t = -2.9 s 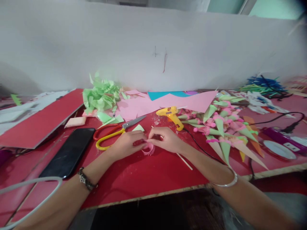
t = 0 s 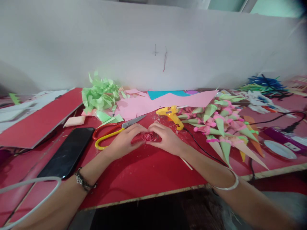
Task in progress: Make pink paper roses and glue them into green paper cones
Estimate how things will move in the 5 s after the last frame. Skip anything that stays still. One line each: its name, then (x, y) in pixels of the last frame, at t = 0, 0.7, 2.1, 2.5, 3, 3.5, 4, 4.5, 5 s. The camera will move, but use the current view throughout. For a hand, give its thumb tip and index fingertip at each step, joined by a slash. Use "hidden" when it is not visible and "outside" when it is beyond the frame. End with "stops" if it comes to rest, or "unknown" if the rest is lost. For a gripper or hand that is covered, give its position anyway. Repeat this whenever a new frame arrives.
left hand: (144, 140)/(148, 133) (143, 138)/(143, 129) (147, 135)/(145, 135) (146, 135)/(146, 133) (147, 135)/(148, 132) (147, 135)/(150, 132) (146, 136)/(149, 133) (149, 138)/(148, 136) (147, 138)/(148, 133)
right hand: (146, 143)/(146, 136) (147, 142)/(143, 132) (144, 145)/(143, 136) (144, 148)/(143, 135) (145, 144)/(144, 135) (147, 138)/(144, 135) (148, 140)/(143, 134) (145, 145)/(142, 135) (146, 142)/(143, 134)

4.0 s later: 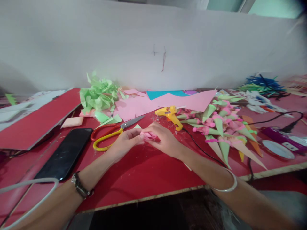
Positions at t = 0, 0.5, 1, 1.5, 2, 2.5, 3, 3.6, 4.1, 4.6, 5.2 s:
pink paper rose: (148, 136) (147, 136) (147, 136) (148, 136) (149, 137) (150, 136) (153, 130) (156, 127) (156, 128) (154, 129) (153, 131)
green paper cone: (137, 127) (137, 127) (137, 127) (137, 127) (137, 127) (136, 130) (137, 126) (140, 128) (140, 131) (142, 135) (142, 135)
left hand: (144, 136)/(148, 134) (148, 139)/(147, 136) (145, 138)/(147, 133) (146, 138)/(145, 136) (146, 139)/(143, 135) (140, 136)/(136, 129) (133, 131)/(135, 130) (145, 136)/(142, 130) (146, 140)/(143, 136) (149, 142)/(145, 142) (149, 142)/(144, 143)
right hand: (146, 140)/(141, 135) (144, 146)/(141, 135) (145, 143)/(142, 135) (145, 142)/(140, 134) (145, 142)/(142, 137) (145, 139)/(144, 136) (148, 133)/(148, 129) (151, 128)/(152, 125) (151, 128)/(152, 126) (149, 129)/(151, 128) (148, 133)/(149, 130)

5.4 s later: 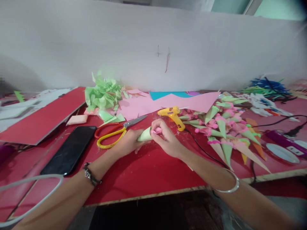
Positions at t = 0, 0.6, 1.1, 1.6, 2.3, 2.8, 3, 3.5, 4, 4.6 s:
pink paper rose: (157, 131) (156, 133) (152, 137) (149, 135) (151, 132) (151, 128) (140, 123) (136, 119) (138, 118) (140, 113)
green paper cone: (145, 135) (146, 136) (144, 140) (147, 139) (152, 138) (151, 136) (145, 133) (141, 129) (141, 129) (143, 125)
left hand: (150, 141)/(145, 143) (150, 143)/(146, 145) (153, 144)/(152, 143) (152, 146)/(151, 144) (148, 132)/(151, 141) (145, 129)/(152, 139) (149, 138)/(151, 140) (144, 130)/(149, 132) (146, 133)/(151, 130) (149, 133)/(147, 135)
right hand: (153, 133)/(154, 132) (148, 142)/(151, 119) (147, 144)/(143, 136) (146, 144)/(143, 136) (146, 141)/(145, 135) (146, 140)/(145, 133) (148, 144)/(145, 121) (155, 126)/(152, 132) (143, 144)/(145, 147) (146, 140)/(145, 144)

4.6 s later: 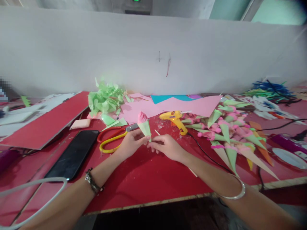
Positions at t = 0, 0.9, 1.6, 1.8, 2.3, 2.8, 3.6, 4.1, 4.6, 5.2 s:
pink paper rose: (142, 118) (129, 120) (133, 122) (134, 122) (142, 122) (145, 119) (136, 123) (131, 125) (139, 124) (150, 131)
green paper cone: (146, 129) (139, 129) (140, 131) (141, 131) (146, 132) (147, 131) (143, 137) (142, 130) (148, 127) (150, 140)
left hand: (151, 137)/(149, 139) (149, 138)/(151, 139) (144, 130)/(146, 133) (145, 131)/(148, 133) (153, 141)/(151, 144) (153, 141)/(154, 144) (136, 131)/(135, 136) (94, 140)/(85, 133) (96, 133)/(91, 126) (127, 122)/(123, 120)
right hand: (149, 144)/(148, 149) (148, 144)/(146, 149) (147, 144)/(147, 153) (145, 149)/(145, 152) (147, 145)/(145, 152) (146, 148)/(145, 154) (153, 140)/(156, 148) (155, 134)/(152, 141) (157, 132)/(157, 136) (150, 154)/(157, 151)

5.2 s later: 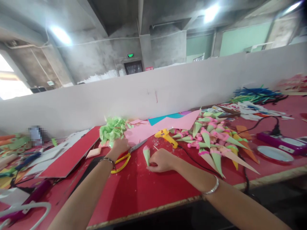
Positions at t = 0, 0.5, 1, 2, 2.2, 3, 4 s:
bunch of light green tissue paper: hidden hidden hidden (106, 133) (117, 133) (129, 143) (118, 140)
small light green tissue piece: hidden hidden hidden hidden hidden (134, 141) (139, 164)
left hand: (130, 145)/(127, 144) (133, 145)/(131, 142) (123, 143)/(122, 140) (113, 136)/(111, 137) (123, 133)/(120, 137) (129, 140)/(131, 148) (119, 140)/(122, 142)
right hand: (148, 168)/(156, 166) (149, 165)/(155, 164) (150, 158)/(153, 159) (150, 157)/(153, 160) (150, 156)/(153, 161) (137, 142)/(137, 140) (138, 162)/(139, 165)

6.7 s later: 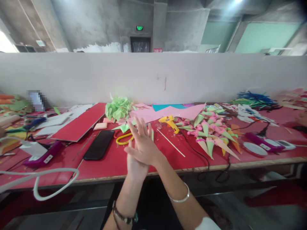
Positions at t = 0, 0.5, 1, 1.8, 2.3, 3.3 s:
left hand: (128, 140)/(133, 128) (124, 141)/(140, 128) (121, 144)/(125, 130) unknown
right hand: (118, 154)/(124, 125) (117, 164)/(124, 130) (117, 173)/(122, 136) (114, 165)/(124, 132) (107, 185)/(113, 140) (110, 186)/(112, 143)

